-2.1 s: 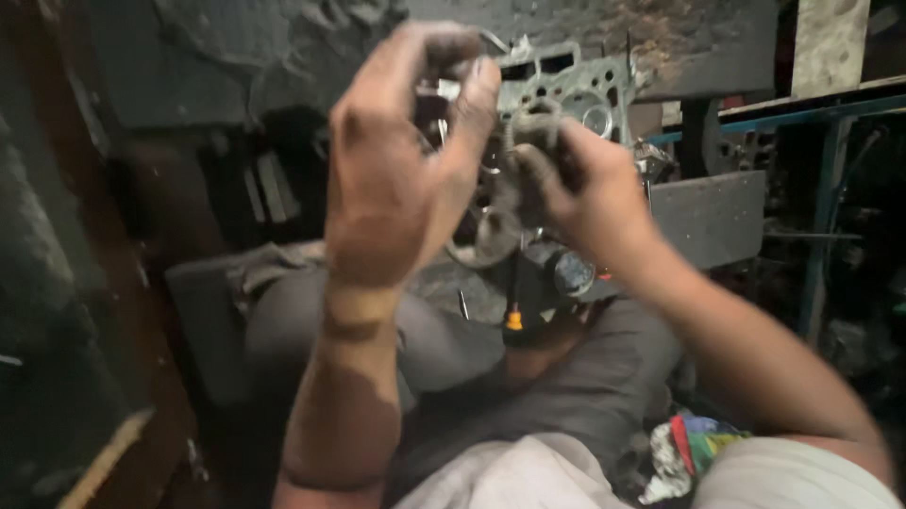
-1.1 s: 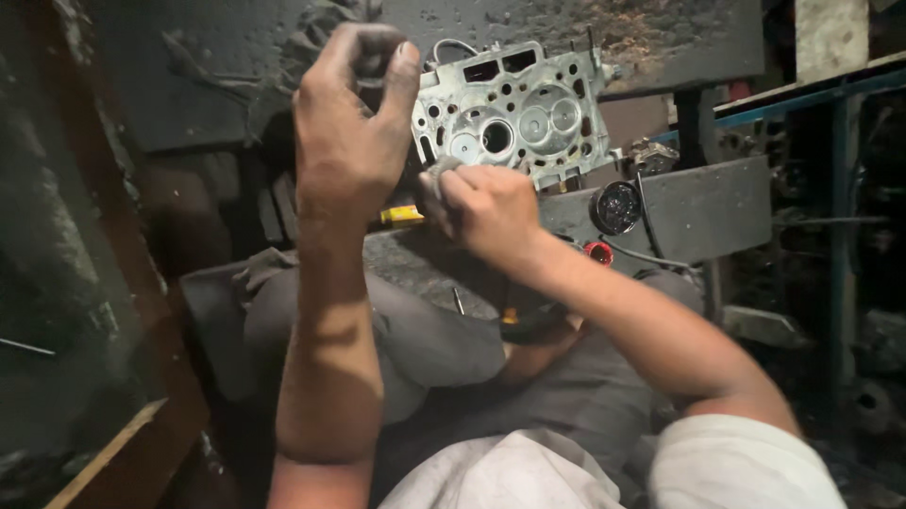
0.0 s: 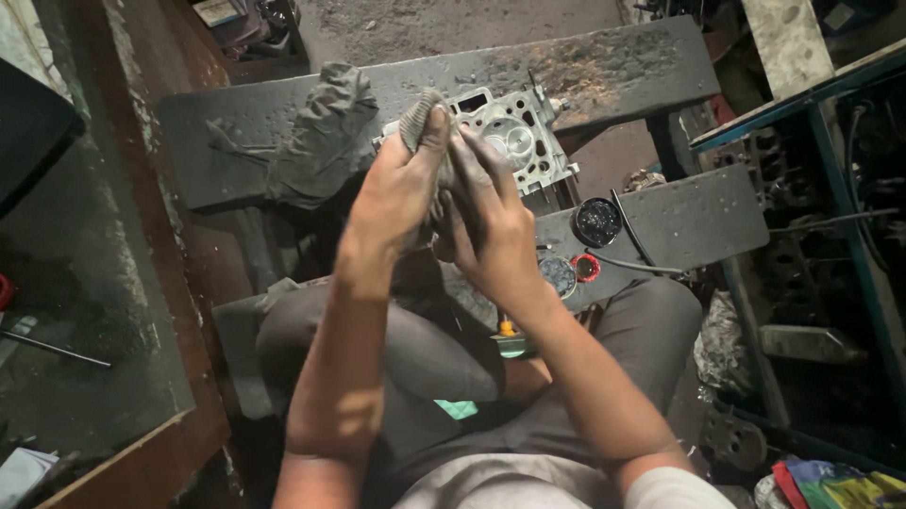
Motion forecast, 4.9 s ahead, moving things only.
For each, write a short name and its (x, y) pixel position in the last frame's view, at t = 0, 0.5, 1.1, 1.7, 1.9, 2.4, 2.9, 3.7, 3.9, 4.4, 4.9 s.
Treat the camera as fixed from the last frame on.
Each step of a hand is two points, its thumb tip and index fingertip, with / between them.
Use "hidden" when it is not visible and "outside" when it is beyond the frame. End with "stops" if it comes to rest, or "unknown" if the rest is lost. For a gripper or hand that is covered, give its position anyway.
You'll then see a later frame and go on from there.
grey cleaning rag: (436, 158) (414, 165) (621, 79) (451, 142) (463, 111) (445, 102) (439, 112) (470, 283) (433, 234) (545, 169) (455, 143)
left hand: (447, 118)/(463, 136) (352, 96)/(321, 48) (538, 226)/(565, 159) (293, 69)/(277, 54) (279, 58)/(269, 45) (285, 66)/(283, 63) (283, 63)/(284, 61) (482, 203)/(463, 206) (384, 123)/(383, 146) (438, 158)/(427, 129) (351, 108)/(327, 98)
right hand: (450, 199)/(463, 133) (438, 245)/(433, 219) (593, 122)/(585, 87) (478, 178)/(476, 167) (478, 168)/(479, 162) (489, 170)/(494, 168) (490, 163)/(493, 161) (484, 310)/(466, 272) (490, 305)/(478, 289) (577, 133)/(558, 123) (471, 181)/(481, 174)

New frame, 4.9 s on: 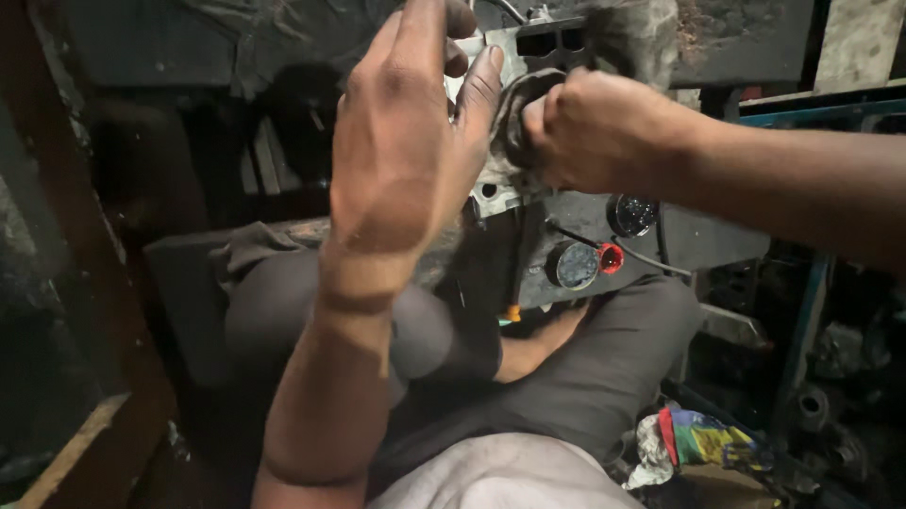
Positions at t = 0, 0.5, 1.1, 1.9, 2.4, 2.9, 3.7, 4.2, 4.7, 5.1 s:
grey cleaning rag: (545, 99) (578, 285) (747, 195) (526, 124) (539, 115) (608, 344) (674, 318) (632, 327) (651, 330) (642, 329)
metal engine valve: (569, 235) (569, 235) (569, 235) (569, 235) hidden hidden (603, 241) (648, 264) (635, 267) (644, 263)
left hand: (500, 52)/(464, 18) (644, 190)/(605, 161) (694, 163)/(720, 99) (732, 292)/(805, 260) (677, 190)/(692, 124) (686, 267)/(684, 228) (686, 240)/(677, 231) (737, 251)/(743, 260) (729, 269)/(713, 264) (735, 260)/(748, 254)
right hand: (552, 158)/(564, 151) (598, 240)/(567, 210) (815, 197)/(753, 150) (527, 145)/(545, 140) (536, 122)/(551, 128) (656, 311)/(610, 305) (744, 317)/(701, 280) (660, 336)/(670, 286) (684, 343)/(689, 296) (679, 340)/(668, 287)

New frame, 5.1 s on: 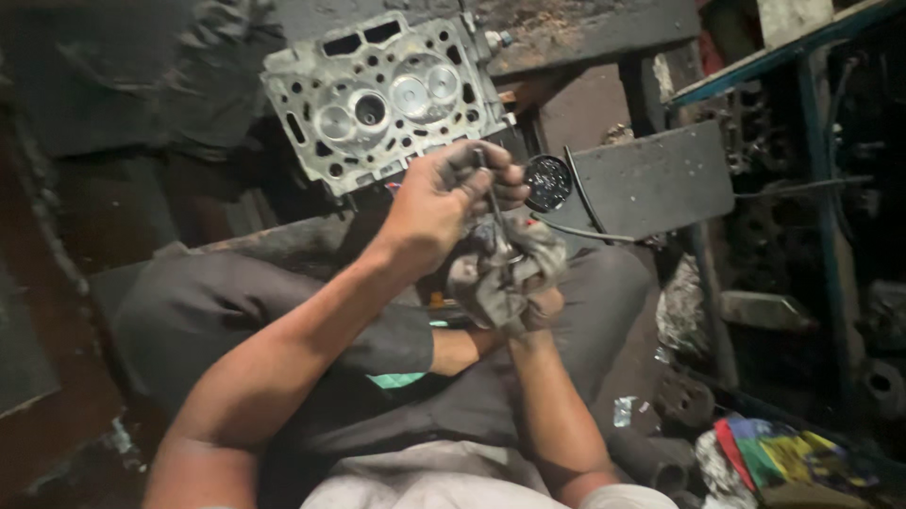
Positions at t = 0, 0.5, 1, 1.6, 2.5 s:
grey cleaning rag: (504, 276) (500, 284) (531, 275) (530, 256) (508, 261)
metal engine valve: (495, 215) (512, 231) (513, 210) (515, 189) (521, 212)
left hand: (495, 173)/(511, 167) (520, 201)/(505, 195) (531, 221)/(522, 193) (539, 241)/(537, 233) (506, 200)/(520, 168)
right hand: (536, 277)/(524, 232) (520, 283)/(523, 233) (547, 286)/(554, 239) (532, 265)/(549, 245) (516, 285)/(531, 245)

